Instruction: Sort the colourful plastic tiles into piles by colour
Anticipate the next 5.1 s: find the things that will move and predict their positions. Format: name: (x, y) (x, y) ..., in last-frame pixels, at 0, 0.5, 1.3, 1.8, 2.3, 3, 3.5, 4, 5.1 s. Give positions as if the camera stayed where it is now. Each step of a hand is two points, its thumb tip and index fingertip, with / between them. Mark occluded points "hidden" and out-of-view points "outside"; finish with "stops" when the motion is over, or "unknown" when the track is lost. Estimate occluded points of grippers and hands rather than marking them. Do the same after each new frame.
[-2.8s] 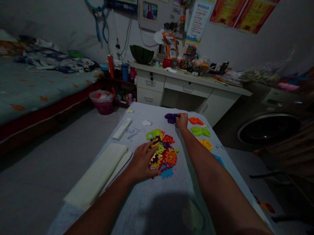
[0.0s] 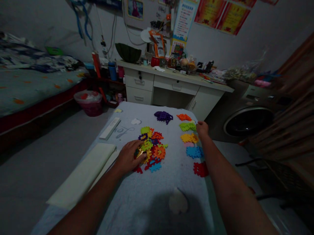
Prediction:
lime green square tile: (145, 131) (145, 130) (161, 120) (191, 122) (190, 125) (190, 125) (190, 125) hidden hidden
orange plastic tile: (151, 131) (151, 131) (151, 131) (151, 131) (151, 131) (156, 127) (159, 124) (186, 113) hidden
right hand: (197, 126)/(196, 123) (153, 133)/(151, 130) (167, 122)/(164, 121) (194, 123)/(194, 122) (195, 125)/(194, 123) unknown

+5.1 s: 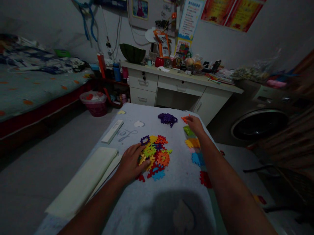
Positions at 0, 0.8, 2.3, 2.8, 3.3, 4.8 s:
orange plastic tile: (161, 140) (164, 140) hidden (194, 121) (194, 121) hidden
red plastic tile: hidden hidden (161, 140) (161, 140) (162, 139) (210, 179)
right hand: (187, 122)/(184, 120) (167, 142)/(164, 140) unknown

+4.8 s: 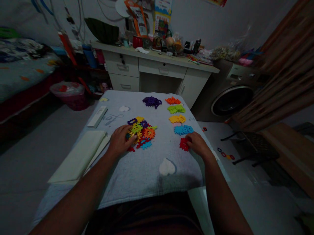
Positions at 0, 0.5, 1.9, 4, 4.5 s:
orange square tile: (150, 133) (149, 133) (157, 120) (174, 99) (173, 99)
right hand: (188, 142)/(185, 140) (153, 139)/(151, 129) (160, 125)/(160, 122) (178, 101)/(176, 98) (162, 111)/(159, 109)

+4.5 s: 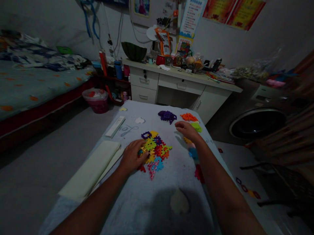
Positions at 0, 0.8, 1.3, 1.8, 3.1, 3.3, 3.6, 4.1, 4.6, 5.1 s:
lime green plastic tile: (166, 149) (169, 145) (188, 127) (185, 127) (185, 128) (185, 128) hidden hidden hidden hidden
lime green square tile: (150, 145) (150, 145) (150, 145) (150, 145) (152, 143) (164, 137) (190, 125) (189, 127) (192, 126) hidden
left hand: (147, 152)/(146, 143) (146, 152)/(145, 143) (147, 151)/(146, 143) (147, 151)/(146, 143) (146, 151)/(146, 143) (147, 151)/(146, 144) (147, 151)/(146, 144) (147, 151)/(146, 144) (147, 151)/(147, 145) (148, 153)/(147, 150)
right hand: (178, 129)/(175, 127) (169, 149)/(169, 143) (188, 130)/(189, 127) (186, 129)/(188, 125) (159, 146)/(155, 145) (170, 138)/(169, 137) (193, 126)/(193, 126) (195, 128)/(191, 126) (180, 134)/(177, 131) (159, 139)/(154, 133)

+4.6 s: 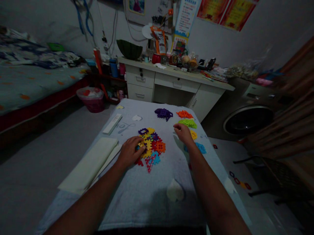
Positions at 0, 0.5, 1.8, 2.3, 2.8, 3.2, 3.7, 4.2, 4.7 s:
yellow plastic tile: (151, 131) (151, 131) (189, 133) (194, 135) (193, 136) (193, 136) (193, 136) hidden hidden
orange square tile: (161, 147) (161, 147) (161, 147) (161, 147) (161, 147) (162, 146) (164, 145) (187, 134) (196, 142)
right hand: (175, 130)/(173, 128) (156, 135)/(150, 129) (193, 133)/(192, 132) (200, 133)/(198, 134) (198, 137)/(195, 135) (164, 145)/(160, 140) (165, 147)/(163, 145) (190, 131)/(188, 132) (200, 140)/(199, 139)

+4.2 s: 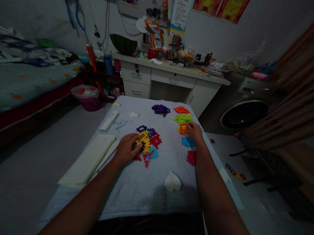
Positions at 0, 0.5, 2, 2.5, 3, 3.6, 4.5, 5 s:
orange square tile: (184, 129) (193, 136) (183, 110) (183, 109) (183, 108) (183, 110) hidden hidden
yellow square frame tile: (144, 135) (144, 135) (144, 135) (144, 135) (144, 135) (144, 135) (169, 123) (196, 129)
left hand: (141, 145)/(141, 139) (141, 144)/(140, 138) (145, 146)/(143, 139) (143, 145)/(142, 140) (143, 145)/(142, 140) (134, 144)/(138, 136) (139, 146)/(139, 136) (139, 145)/(139, 137)
right hand: (187, 125)/(184, 126) (196, 134)/(195, 133) (185, 112)/(186, 112) unknown

